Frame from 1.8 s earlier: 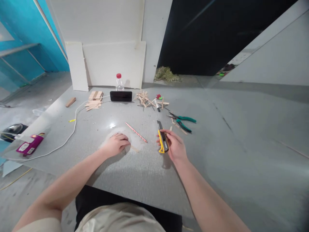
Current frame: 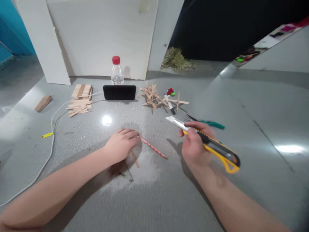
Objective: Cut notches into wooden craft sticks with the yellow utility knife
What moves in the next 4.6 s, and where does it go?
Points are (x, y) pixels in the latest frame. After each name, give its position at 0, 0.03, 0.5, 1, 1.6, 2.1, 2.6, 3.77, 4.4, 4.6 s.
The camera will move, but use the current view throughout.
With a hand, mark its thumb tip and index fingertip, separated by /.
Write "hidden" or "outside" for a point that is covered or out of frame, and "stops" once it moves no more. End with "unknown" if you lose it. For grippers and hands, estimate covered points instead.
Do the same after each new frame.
pink pencil: (151, 146) (151, 146) (135, 122) (134, 135) (142, 151) (144, 148) (145, 146) (121, 130) stops
yellow utility knife: (207, 142) (207, 138) (205, 130) (214, 131) (215, 130) (205, 130) (192, 133) (192, 134) (187, 144) (175, 144)
wooden craft stick: (135, 159) (135, 159) (135, 159) (135, 159) (135, 159) (135, 159) (135, 159) (135, 159) (142, 154) (145, 156)
left hand: (137, 142)/(141, 140) (138, 141)/(142, 139) (127, 126)/(127, 119) (126, 139)/(125, 131) (129, 147)/(132, 148) (134, 141)/(134, 143) (135, 138)/(136, 140) (128, 163)/(133, 155) (137, 162)/(140, 148) (136, 159)/(138, 149)
right hand: (188, 126)/(184, 122) (188, 126)/(184, 122) (189, 116)/(187, 114) (199, 115)/(196, 115) (197, 116)/(193, 115) (187, 120)/(184, 116) (175, 124)/(173, 122) (176, 124)/(173, 121) (162, 133)/(157, 131) (154, 138)/(149, 135)

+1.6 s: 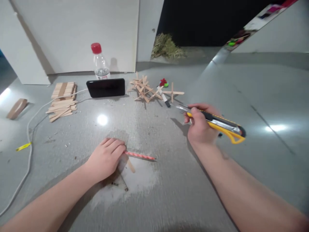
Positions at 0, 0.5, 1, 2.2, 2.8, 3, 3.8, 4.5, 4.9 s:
pink pencil: (135, 155) (138, 150) (139, 148) (110, 133) stops
yellow utility knife: (214, 122) (203, 123) (189, 128) (189, 129) (185, 142) (173, 145) (170, 155) (156, 159) (155, 160)
wooden craft stick: (130, 164) (130, 164) (130, 164) (130, 164) (135, 155) (134, 154) stops
left hand: (121, 151)/(125, 151) (126, 143)/(127, 145) (127, 140)/(129, 141) (121, 170)/(126, 159) (131, 167)/(134, 150) (130, 164)/(132, 152) (129, 160)/(133, 149) stops
right hand: (193, 108)/(189, 107) (183, 113)/(179, 110) (169, 120)/(167, 117) (171, 119)/(168, 117) (155, 132)/(151, 129) (147, 138)/(142, 135) (148, 151)/(141, 147) (148, 156)/(134, 153) (147, 156)/(134, 154)

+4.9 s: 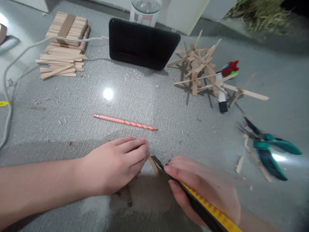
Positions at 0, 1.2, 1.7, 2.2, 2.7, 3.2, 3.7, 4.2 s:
yellow utility knife: (202, 205) (198, 209) (197, 209) (196, 209) (196, 210) (188, 212) (185, 213) (193, 211)
left hand: (139, 166)/(151, 156) (142, 164)/(150, 156) (143, 164)/(150, 156) (142, 164)/(149, 157) (141, 166)/(143, 160) (141, 164)/(145, 158) stops
right hand: (174, 177)/(162, 176) (173, 177)/(161, 176) (172, 177)/(162, 176) (172, 177)/(160, 176) (171, 179)/(156, 176) (171, 181)/(155, 176) (169, 185)/(155, 186) (176, 186)/(163, 181)

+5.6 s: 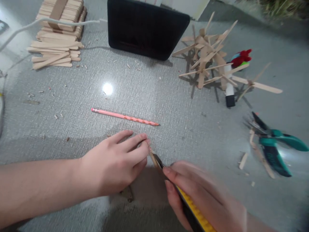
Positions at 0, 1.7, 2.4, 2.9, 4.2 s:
yellow utility knife: (192, 209) hidden (202, 206) (194, 201) (187, 212)
left hand: (141, 160)/(148, 152) (149, 172)/(149, 169) (142, 146)/(144, 157) (138, 143)/(142, 157) (133, 145)/(136, 159)

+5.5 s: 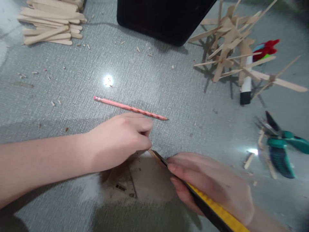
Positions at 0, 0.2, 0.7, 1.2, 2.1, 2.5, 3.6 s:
yellow utility knife: (205, 204) (205, 203) (201, 209) (202, 211) (203, 211) (208, 203) (199, 211)
left hand: (138, 138)/(142, 153) (140, 137)/(142, 153) (142, 138)/(141, 153) (134, 139)/(137, 154) (137, 138)/(137, 154) (136, 140)/(136, 154) (134, 140)/(134, 155)
right hand: (178, 175)/(165, 170) (177, 175)/(162, 171) (168, 170)/(183, 200) (166, 172)/(179, 200) (172, 176)/(185, 207) (179, 172)/(165, 170) (168, 170)/(183, 210)

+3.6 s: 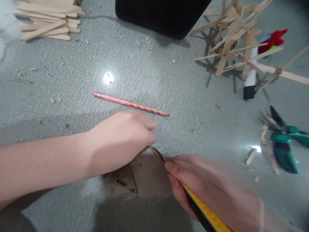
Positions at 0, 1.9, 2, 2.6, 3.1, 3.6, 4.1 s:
left hand: (134, 137)/(134, 151) (145, 160)/(141, 156) (144, 166)/(144, 155) (145, 158)/(145, 152) (144, 160)/(148, 149) (144, 160)/(149, 146) (145, 162)/(149, 150)

